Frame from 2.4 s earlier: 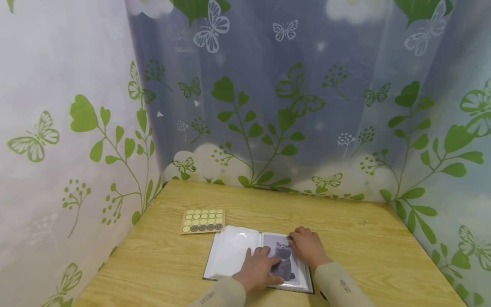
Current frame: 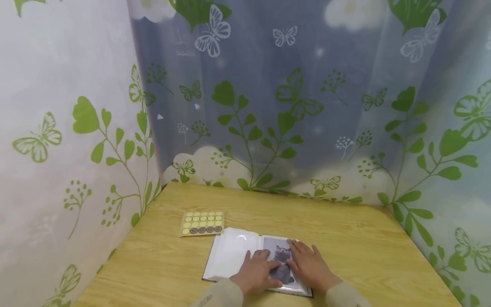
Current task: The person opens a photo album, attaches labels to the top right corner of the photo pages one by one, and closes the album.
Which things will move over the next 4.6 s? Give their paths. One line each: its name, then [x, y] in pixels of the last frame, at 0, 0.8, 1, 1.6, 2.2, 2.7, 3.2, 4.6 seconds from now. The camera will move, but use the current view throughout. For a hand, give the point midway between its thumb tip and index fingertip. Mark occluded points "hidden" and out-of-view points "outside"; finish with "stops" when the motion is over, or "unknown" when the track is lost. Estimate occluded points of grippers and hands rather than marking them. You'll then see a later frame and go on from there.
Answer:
right hand: [287, 248] [280, 242] [281, 242] [284, 244] [288, 244] [297, 243] [303, 240] [300, 243]

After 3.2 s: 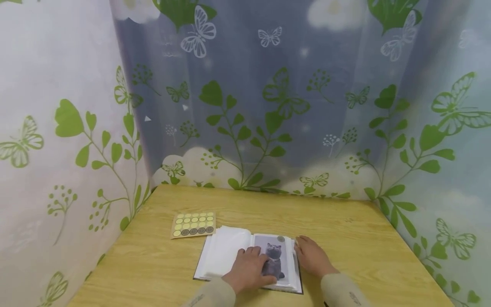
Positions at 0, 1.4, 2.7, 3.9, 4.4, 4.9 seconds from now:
left hand: [271, 264] [274, 266] [273, 265] [273, 266] [271, 260] [261, 252]
right hand: [294, 237] [291, 240] [290, 241] [288, 243] [286, 244] [278, 246]

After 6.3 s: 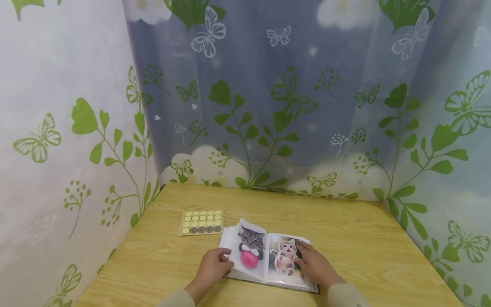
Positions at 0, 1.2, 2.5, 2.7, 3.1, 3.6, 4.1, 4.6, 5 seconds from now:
left hand: [233, 253] [228, 259] [216, 247] [210, 240] [198, 225] [189, 221] [193, 225] [191, 226] [187, 223]

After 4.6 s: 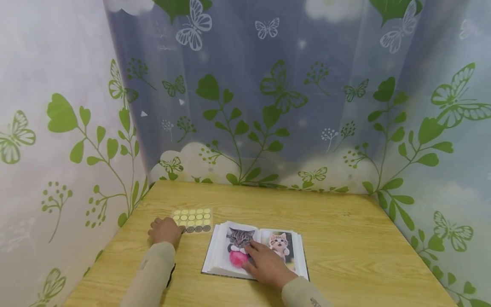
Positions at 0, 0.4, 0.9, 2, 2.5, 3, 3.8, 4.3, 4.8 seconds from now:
yellow sheet of round labels: [193, 220] [192, 221] [194, 214] [224, 204] [238, 218] [243, 219] stops
round gray label: hidden hidden [185, 219] [226, 209] [239, 221] [246, 226] hidden hidden hidden
left hand: [182, 224] [178, 222] [183, 211] [222, 203] [234, 215] [240, 220] [246, 226] stops
right hand: [244, 250] [245, 250] [244, 250] [244, 250] [244, 249] [254, 232] [249, 227] stops

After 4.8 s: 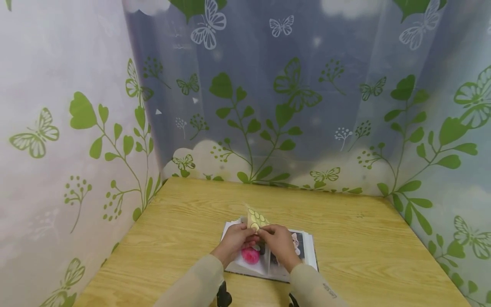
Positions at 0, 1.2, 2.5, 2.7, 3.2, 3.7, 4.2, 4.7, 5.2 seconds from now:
yellow sheet of round labels: [257, 220] [258, 220] [215, 214] [207, 216] [204, 219] stops
round gray label: hidden hidden [275, 232] [275, 231] [277, 231] [277, 226] [269, 223] [266, 227] [263, 231]
left hand: [257, 226] [256, 226] [203, 218] [192, 219] [232, 213] [254, 248] stops
right hand: [258, 226] [263, 225] [276, 224] [277, 224] [279, 224] [279, 220] [268, 220] [265, 224] [262, 229]

